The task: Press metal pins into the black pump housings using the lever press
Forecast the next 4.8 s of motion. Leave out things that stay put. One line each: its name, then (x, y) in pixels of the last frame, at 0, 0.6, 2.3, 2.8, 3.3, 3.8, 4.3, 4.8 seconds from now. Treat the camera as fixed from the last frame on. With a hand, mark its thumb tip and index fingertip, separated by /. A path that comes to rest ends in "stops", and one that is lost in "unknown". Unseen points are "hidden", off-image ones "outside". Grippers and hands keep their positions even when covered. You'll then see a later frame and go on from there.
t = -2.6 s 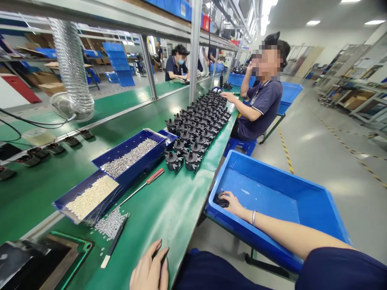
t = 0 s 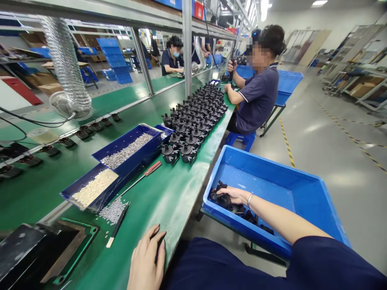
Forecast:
bunch of black pump covers: (220, 194) (211, 174) (144, 205) stops
small white shaft pin: hidden hidden hidden hidden hidden (93, 277) outside outside
left hand: (164, 244)/(166, 233) (177, 229)/(160, 207) (112, 180)/(106, 180) (116, 182)/(112, 180) (94, 195)/(98, 189) (96, 286)/(100, 283) outside/(93, 286) outside/(95, 288)
right hand: (216, 192)/(215, 193) (204, 172)/(202, 164) (159, 131)/(161, 134) unknown

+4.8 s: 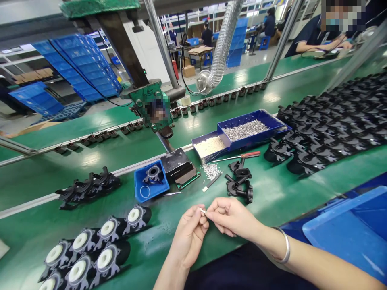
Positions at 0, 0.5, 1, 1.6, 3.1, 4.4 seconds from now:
black pump cover with spout: hidden hidden hidden (239, 225) (202, 220) (198, 193)
small white shaft pin: (203, 211) (206, 214) (240, 196) (242, 200) hidden hidden
left hand: (201, 209)/(203, 207) (204, 213)/(205, 210) (222, 223)/(221, 201) (253, 244)/(237, 201) (205, 230)/(208, 211) (168, 141)/(156, 128)
right hand: (206, 213)/(209, 220) (210, 213)/(210, 224) (241, 201)/(239, 205) (245, 206)/(240, 211) (206, 228)/(201, 209) (198, 191)/(199, 190)

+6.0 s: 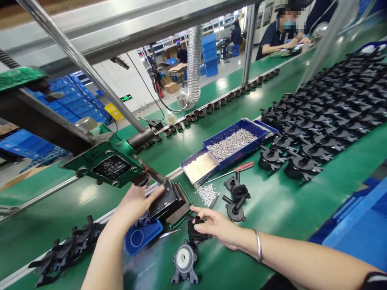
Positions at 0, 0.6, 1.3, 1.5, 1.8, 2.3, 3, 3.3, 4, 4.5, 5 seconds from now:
black pump housing with white rotor: (184, 261) (184, 261) (184, 261) (184, 261) (184, 261) (184, 261) (207, 254) (208, 258) (207, 264) (163, 217) (165, 199)
black pump cover with spout: (198, 230) (199, 229) (199, 232) (201, 227) (205, 224) (208, 222) (189, 241) (193, 250) (205, 250) (152, 207) (159, 191)
press lever with red knob: (94, 74) (94, 74) (94, 74) (94, 74) (94, 74) (94, 74) (94, 74) (94, 74) (94, 74) (94, 74) (154, 173)
left hand: (163, 188)/(160, 177) (177, 203)/(173, 181) (182, 206)/(175, 185) (184, 206)/(175, 183) (182, 208)/(173, 184) (186, 258)/(175, 211) (219, 274)/(189, 230) (221, 274)/(188, 229) (222, 274)/(203, 244) (171, 222)/(152, 207) (171, 199)/(156, 186)
right hand: (197, 229)/(200, 225) (198, 230)/(202, 224) (199, 231)/(202, 226) (202, 228)/(204, 223) (206, 222)/(208, 220) (206, 216)/(204, 212) (187, 243)/(194, 236) (192, 254)/(195, 248) (200, 259)/(210, 252) (44, 99)/(30, 25) unknown

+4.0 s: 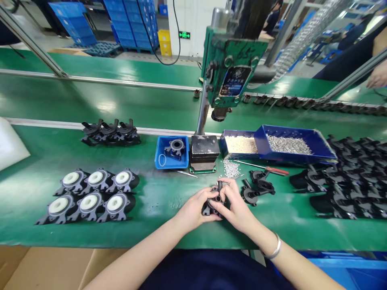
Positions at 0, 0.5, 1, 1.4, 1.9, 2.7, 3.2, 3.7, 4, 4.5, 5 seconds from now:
black pump housing with white rotor: (212, 208) (207, 155) (209, 144) (210, 142) (205, 189) (206, 209) (207, 209) (208, 210) (208, 211) (207, 209) (201, 214)
black pump cover with spout: (217, 199) (209, 142) (211, 135) (212, 132) (207, 181) (208, 201) (208, 203) (209, 203) (209, 204) (208, 202) (199, 208)
press lever with red knob: (285, 31) (285, 31) (296, 108) (297, 108) (294, 14) stops
left hand: (220, 220)/(218, 194) (217, 163)/(207, 141) (219, 148)/(210, 130) (220, 148)/(210, 130) (212, 197)/(205, 175) (206, 216)/(210, 196) (204, 214)/(210, 195) (206, 215)/(211, 196) (208, 217)/(211, 197) (209, 218)/(204, 190) (211, 219)/(205, 191)

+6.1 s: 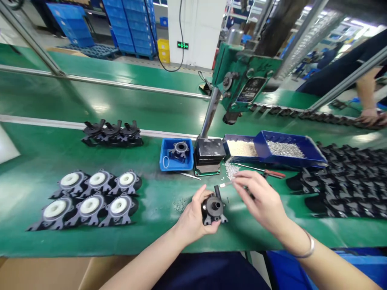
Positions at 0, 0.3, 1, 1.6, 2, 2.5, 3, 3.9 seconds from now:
black pump housing with white rotor: (213, 213) (214, 213) (204, 210) (208, 215) (212, 220) stops
black pump cover with spout: (214, 206) (214, 206) (205, 204) (209, 209) (213, 213) stops
small metal pin: (224, 205) (225, 204) (215, 202) (218, 207) (223, 211) (223, 212) (224, 213) (222, 208)
small metal pin: hidden hidden hidden (229, 225) (227, 198) (220, 198) (212, 199) (209, 199)
left hand: (216, 222)/(206, 188) (214, 221)/(216, 200) (205, 215)/(209, 198) (208, 219)/(212, 202) (213, 226)/(216, 205) (213, 229)/(216, 206) (214, 229)/(216, 206) (211, 223)/(214, 203)
right hand: (232, 193)/(227, 189) (231, 201)/(231, 202) (232, 221)/(226, 215) (235, 228)/(232, 229) (233, 200)/(232, 200) (215, 196)/(222, 200) (217, 198)/(218, 202) (260, 138)/(258, 142)

